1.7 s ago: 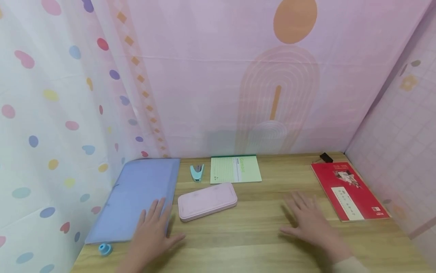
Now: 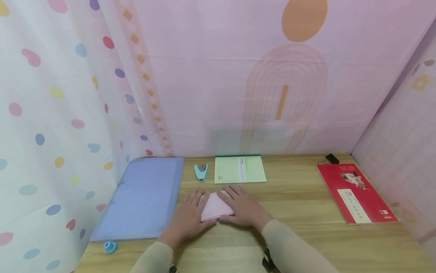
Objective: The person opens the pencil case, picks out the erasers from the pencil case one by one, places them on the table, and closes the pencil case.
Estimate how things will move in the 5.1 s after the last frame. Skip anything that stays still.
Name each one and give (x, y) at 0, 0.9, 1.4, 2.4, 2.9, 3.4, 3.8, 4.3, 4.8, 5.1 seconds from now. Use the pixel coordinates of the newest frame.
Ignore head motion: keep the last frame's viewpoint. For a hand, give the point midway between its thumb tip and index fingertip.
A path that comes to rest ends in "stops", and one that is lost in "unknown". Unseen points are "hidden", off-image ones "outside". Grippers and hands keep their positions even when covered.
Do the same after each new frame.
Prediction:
pink pencil case: (215, 206) (240, 230) (241, 232) (239, 232) (239, 232) (242, 230) (244, 228) (244, 219) stops
left hand: (203, 204) (227, 228) (227, 231) (225, 231) (224, 231) (208, 228) stops
right hand: (209, 204) (233, 229) (237, 232) (236, 236) (236, 235) (246, 234) (249, 208) (245, 193) (245, 193) (246, 202)

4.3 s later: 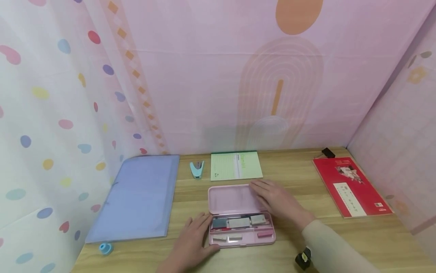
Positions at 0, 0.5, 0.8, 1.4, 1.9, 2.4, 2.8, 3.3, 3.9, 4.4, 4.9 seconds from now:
short grey-white eraser: (258, 219) (258, 219) (258, 219) (256, 220) (260, 217) (287, 182) stops
right hand: (242, 190) (241, 190) (242, 199) (246, 219) (250, 214) (275, 183) (273, 178) (274, 179) (275, 176) (254, 199) (237, 220)

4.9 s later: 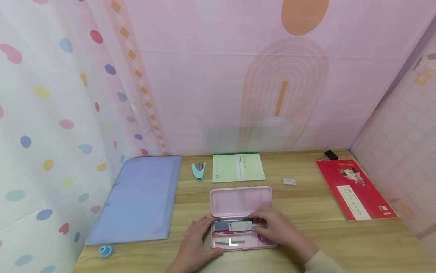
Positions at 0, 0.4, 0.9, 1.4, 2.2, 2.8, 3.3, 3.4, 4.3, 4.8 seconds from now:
long white eraser: (241, 226) (241, 225) (240, 226) (254, 222) (290, 198) (290, 193) stops
right hand: (240, 222) (238, 223) (237, 223) (249, 217) (284, 191) (285, 186) (283, 190) (284, 190) (283, 193) (237, 217)

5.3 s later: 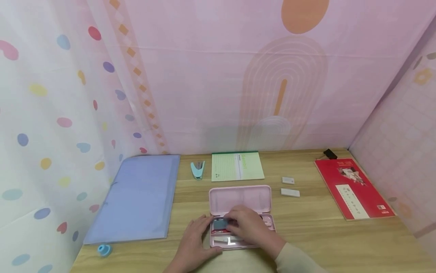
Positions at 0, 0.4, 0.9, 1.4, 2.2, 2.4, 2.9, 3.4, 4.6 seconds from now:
blue-grey eraser: (220, 224) (220, 224) (220, 225) (219, 225) (284, 202) (300, 193) (307, 184) stops
right hand: (214, 222) (214, 222) (214, 223) (213, 223) (277, 201) (293, 192) (299, 182) (297, 180) (294, 180)

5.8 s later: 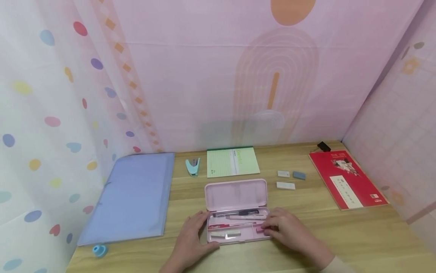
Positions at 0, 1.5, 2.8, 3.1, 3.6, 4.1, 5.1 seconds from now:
pink eraser: (261, 230) (297, 199) (293, 197) stops
right hand: (250, 228) (284, 199) (280, 196) (279, 195) (254, 208) (227, 230) (225, 232)

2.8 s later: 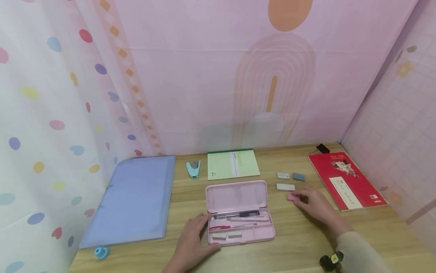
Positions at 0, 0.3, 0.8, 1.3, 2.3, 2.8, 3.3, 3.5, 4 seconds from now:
small white eraser: (235, 235) (235, 235) (235, 235) (235, 235) (234, 235) (270, 216) (289, 211) stops
right hand: (280, 197) (280, 197) (254, 209) (228, 231) (226, 233) (261, 215) (278, 211) stops

